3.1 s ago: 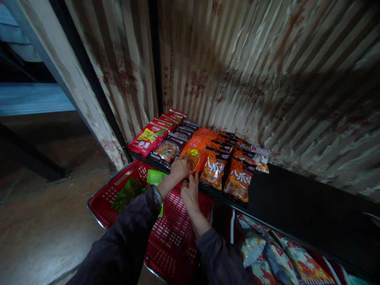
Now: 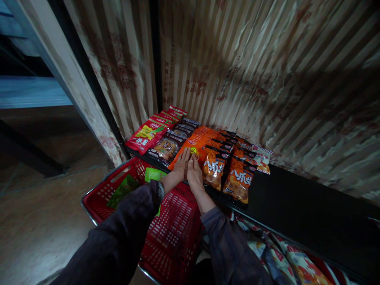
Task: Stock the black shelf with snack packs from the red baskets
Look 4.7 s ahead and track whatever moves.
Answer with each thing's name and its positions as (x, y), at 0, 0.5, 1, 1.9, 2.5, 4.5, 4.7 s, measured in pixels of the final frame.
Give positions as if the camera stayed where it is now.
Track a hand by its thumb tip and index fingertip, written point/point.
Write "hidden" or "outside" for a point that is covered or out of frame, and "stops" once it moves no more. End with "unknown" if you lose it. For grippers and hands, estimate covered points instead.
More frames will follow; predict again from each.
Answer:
left hand: (191, 164)/(195, 155) (193, 164)/(202, 154) (192, 162)/(196, 154) (283, 271)/(274, 239) (270, 251)/(261, 232) (255, 232)/(251, 232) (245, 227)/(244, 219)
right hand: (191, 159)/(193, 154) (188, 160)/(193, 154) (189, 167)/(191, 157) (315, 254)/(300, 245) (272, 259)/(270, 236) (332, 268)/(319, 260) (321, 265)/(309, 253)

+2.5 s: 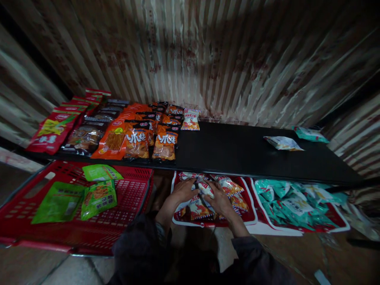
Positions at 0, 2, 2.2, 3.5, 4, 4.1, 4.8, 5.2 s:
left hand: (199, 190)/(197, 180) (189, 182)/(190, 184) (185, 182)/(187, 177) (188, 189)/(190, 189) unknown
right hand: (205, 195)/(203, 180) (241, 182)/(238, 181) (236, 183)/(233, 179) (224, 198)/(221, 198) unknown

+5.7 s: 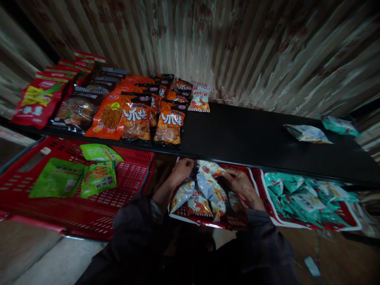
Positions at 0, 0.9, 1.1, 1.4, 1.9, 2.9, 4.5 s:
white shrimp snack pack with striped edges: (211, 190) (201, 192) (200, 192) (203, 191) (203, 186) (233, 153) (222, 134)
left hand: (192, 164)/(195, 164) (207, 171)/(207, 174) (206, 169)/(205, 170) (205, 165)/(206, 165) (209, 160)/(207, 158) (236, 142)/(230, 139) (213, 118)/(216, 126)
right hand: (220, 172)/(216, 174) (211, 188)/(209, 173) (214, 186)/(210, 182) (217, 184)/(222, 190) (221, 171)/(215, 175) (245, 136)/(243, 142) (222, 143)/(221, 137)

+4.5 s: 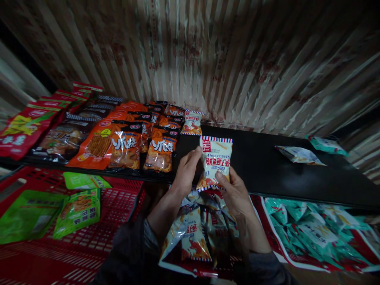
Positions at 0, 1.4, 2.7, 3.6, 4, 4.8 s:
white shrimp snack pack with striped edges: (215, 163) (217, 154) (231, 172) (217, 162) (216, 161) (217, 157)
left hand: (205, 148)/(208, 155) (217, 161)/(212, 159) (223, 181)/(223, 173) (217, 156)/(216, 157) (212, 151)/(212, 155) (210, 150)/(211, 153)
right hand: (215, 173)/(215, 165) (223, 170)/(223, 161) (247, 164)/(243, 164) (224, 171)/(220, 162) stops

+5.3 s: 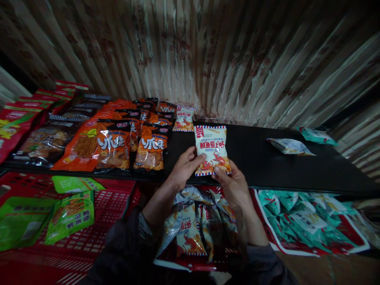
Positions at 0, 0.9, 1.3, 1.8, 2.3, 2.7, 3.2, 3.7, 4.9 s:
white shrimp snack pack with striped edges: (211, 150) (206, 149) (208, 147) (199, 152) (193, 152) (193, 152) (194, 155) (200, 161) (215, 161)
left hand: (209, 155)/(204, 148) (202, 147)/(195, 141) (197, 146)/(187, 138) (184, 135)/(192, 139) (178, 137)/(184, 137) (180, 137)/(186, 137) (183, 139)/(189, 140) (194, 142)/(195, 146) (216, 163)/(212, 159)
right hand: (215, 165)/(218, 157) (212, 168)/(219, 159) (215, 170)/(218, 161) (212, 178)/(200, 168) (219, 167)/(219, 157) (215, 164)/(210, 162) (211, 167)/(208, 165) (212, 166)/(208, 160) (226, 162)/(223, 162)

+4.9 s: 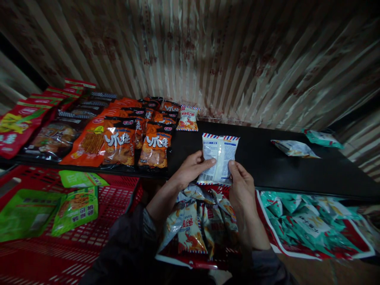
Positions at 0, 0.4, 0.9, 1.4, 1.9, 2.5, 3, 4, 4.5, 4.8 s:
white shrimp snack pack with striped edges: (218, 160) (218, 161) (223, 161) (224, 161) (221, 161) (210, 150) (218, 147) (217, 152) (214, 148) (210, 148)
left hand: (220, 162)/(215, 158) (219, 163)/(216, 162) (224, 168)/(221, 166) (223, 165)/(216, 171) (220, 161)/(211, 173) (211, 149)/(208, 155) (208, 148)/(211, 152) (211, 150)/(210, 149) (212, 155)/(207, 143) (209, 152)/(205, 142)
right hand: (229, 161)/(226, 161) (227, 160)/(224, 158) (233, 159)/(228, 161) (234, 159)/(229, 161) (232, 160)/(227, 160) (218, 166)/(219, 154) (200, 175)/(227, 147) (228, 159)/(220, 156) (220, 161)/(218, 163) (221, 162)/(221, 163)

